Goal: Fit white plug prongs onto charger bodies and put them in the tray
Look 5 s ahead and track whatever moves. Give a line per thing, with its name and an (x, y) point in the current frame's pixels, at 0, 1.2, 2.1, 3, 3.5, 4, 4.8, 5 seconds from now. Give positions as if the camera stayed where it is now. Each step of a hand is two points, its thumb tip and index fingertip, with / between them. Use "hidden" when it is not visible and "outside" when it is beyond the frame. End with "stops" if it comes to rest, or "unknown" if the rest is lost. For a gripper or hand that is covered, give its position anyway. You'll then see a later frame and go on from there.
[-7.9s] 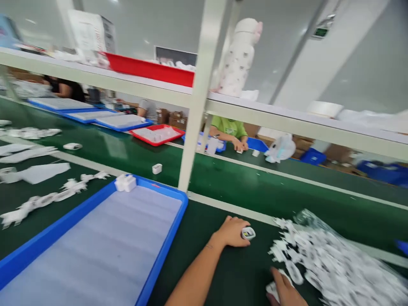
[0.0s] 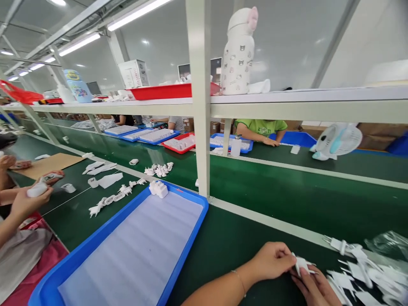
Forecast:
white plug prong cap: (302, 265) (320, 263) (307, 257) (293, 253) hidden hidden hidden hidden
white charger body: (197, 183) (230, 183) (291, 259) (293, 262) (225, 212) (162, 191) hidden hidden
bunch of white prong caps: (163, 170) (163, 170) (163, 170) (163, 170) (163, 170) (163, 170) (228, 185) (227, 186)
left hand: (300, 261)/(293, 264) (241, 187)/(236, 181) (287, 265)/(289, 258) (291, 255)/(291, 257) (227, 221)/(224, 214) (170, 194)/(164, 198) (236, 180)/(233, 175) (233, 170)/(223, 168)
right hand: (300, 267)/(303, 264) (329, 265)/(317, 260) (314, 262)/(308, 255) (299, 259)/(294, 256) (282, 273)/(278, 254) (273, 272)/(268, 262) (275, 275)/(268, 264) (278, 271)/(270, 259)

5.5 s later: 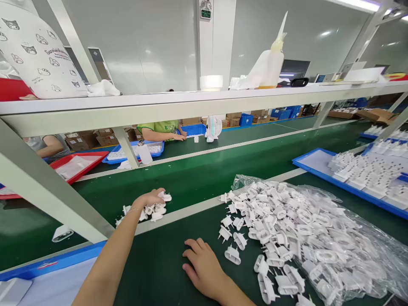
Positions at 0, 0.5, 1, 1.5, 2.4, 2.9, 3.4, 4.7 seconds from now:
bunch of white prong caps: (156, 207) (231, 237) (231, 237) (231, 237) hidden hidden hidden hidden
bunch of white prong caps: (123, 217) (123, 217) (123, 217) (163, 208) (187, 201) (229, 212) hidden hidden
white charger body: (62, 233) (62, 233) (62, 233) (62, 233) (62, 233) (62, 233) (148, 210) (160, 244)
left hand: (165, 202)/(165, 192) (199, 197)/(203, 198) (223, 196)/(223, 191) (167, 191)/(163, 186) (186, 208)/(191, 199) (223, 207)/(224, 195) (151, 213)/(153, 200) (192, 231)/(193, 223)
right hand: (187, 266)/(183, 259) (198, 249)/(196, 255) (188, 259)/(191, 260) (215, 192)/(217, 186) (191, 209)/(192, 198) (250, 218)/(244, 205) (226, 218)/(218, 213) (192, 215)/(196, 210)

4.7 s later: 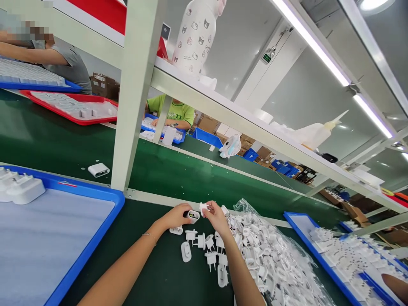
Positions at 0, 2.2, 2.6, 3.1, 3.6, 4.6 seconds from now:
white charger body: (193, 216) (85, 201) (19, 201) hidden hidden hidden
white charger body: (99, 170) (99, 170) (99, 170) (172, 190) (194, 199) (194, 216)
white plug prong cap: hidden (222, 212) (218, 211) (211, 200) (214, 203) (193, 209)
left hand: (192, 222)/(194, 216) (96, 202)/(89, 199) (34, 201)/(11, 215) (161, 195)/(172, 183) (187, 203)/(193, 195) (191, 213)/(193, 213)
right hand: (203, 209)/(205, 207) (227, 215)/(221, 208) (218, 213)/(217, 210) (214, 197)/(209, 199) (216, 203)/(213, 203) (195, 212)/(195, 212)

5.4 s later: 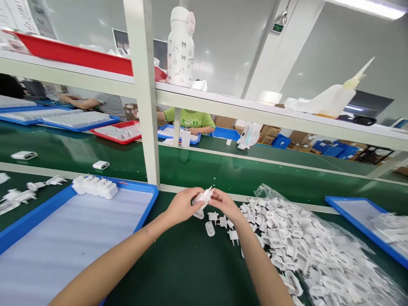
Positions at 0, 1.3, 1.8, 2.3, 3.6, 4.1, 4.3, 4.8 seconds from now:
white charger body: (201, 201) (114, 194) (115, 197) (120, 188) stops
white charger body: (101, 165) (101, 165) (101, 165) (101, 165) (101, 165) (183, 172) (200, 179) (226, 194)
white plug prong cap: (210, 228) (210, 228) (210, 228) (210, 228) (188, 234) (200, 222) (208, 217) (220, 211)
left hand: (204, 202)/(205, 195) (117, 202)/(118, 201) (116, 204)/(116, 207) (145, 206)/(141, 214) (187, 175)/(184, 171) (186, 172)/(184, 169) (198, 177)/(197, 173) (225, 204)/(221, 187)
right hand: (210, 200)/(206, 193) (214, 225)/(210, 222) unknown

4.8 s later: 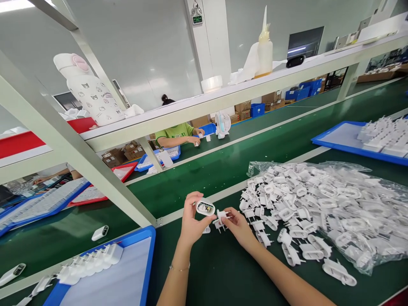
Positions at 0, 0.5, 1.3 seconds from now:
white charger body: (205, 207) (211, 225) (223, 242)
white plug prong cap: (222, 217) (226, 210) (228, 237)
left hand: (214, 215)/(201, 200) (214, 225)/(216, 215) (234, 248)/(231, 238)
right hand: (222, 217)/(223, 215) (229, 211)/(227, 211) (233, 237)/(228, 238)

